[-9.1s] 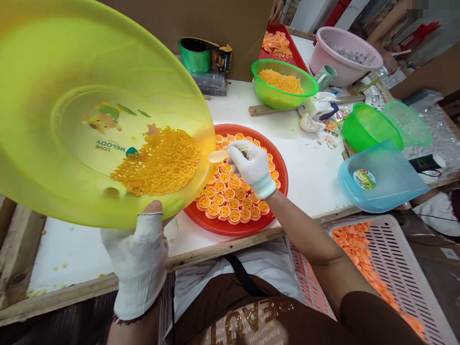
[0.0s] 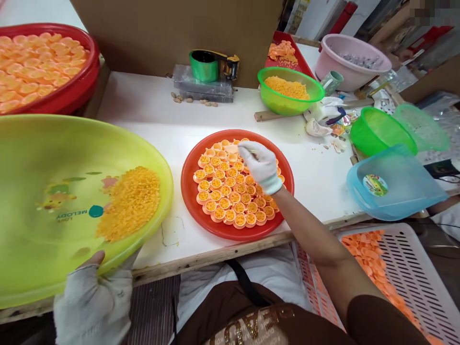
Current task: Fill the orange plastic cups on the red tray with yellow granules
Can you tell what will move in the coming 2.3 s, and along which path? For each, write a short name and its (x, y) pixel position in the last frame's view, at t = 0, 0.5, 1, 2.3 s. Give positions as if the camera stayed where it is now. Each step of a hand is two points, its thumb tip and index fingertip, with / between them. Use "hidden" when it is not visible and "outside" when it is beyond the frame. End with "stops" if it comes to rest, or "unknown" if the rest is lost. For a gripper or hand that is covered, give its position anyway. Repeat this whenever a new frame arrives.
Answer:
small cream plastic spoon: (237, 149) (309, 183) (285, 250) (302, 165)
round red tray of orange cups: (237, 184) (237, 184) (242, 182) (244, 173)
right hand: (239, 149)/(236, 148) (325, 179)/(316, 181) (294, 233)/(282, 240) (317, 151)/(308, 162)

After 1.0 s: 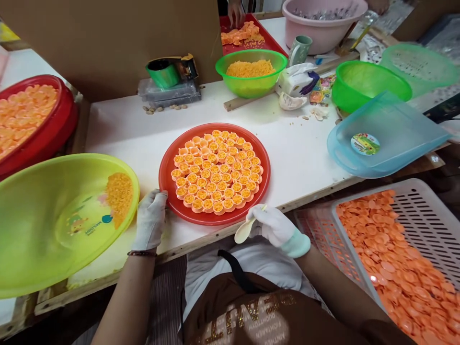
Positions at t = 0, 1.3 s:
small cream plastic spoon: (248, 226) (266, 143)
round red tray of orange cups: (215, 173) (218, 164)
left hand: (168, 192)/(169, 197) (176, 190)/(177, 190)
right hand: (252, 208)/(249, 218) (275, 125)/(272, 139)

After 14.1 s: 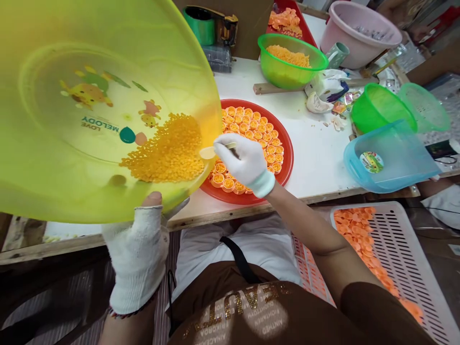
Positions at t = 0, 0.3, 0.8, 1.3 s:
small cream plastic spoon: (213, 151) (219, 153) (241, 147) hidden
right hand: (218, 147)/(215, 151) (224, 142)/(226, 148) (249, 138)/(243, 143) (339, 160)/(330, 150)

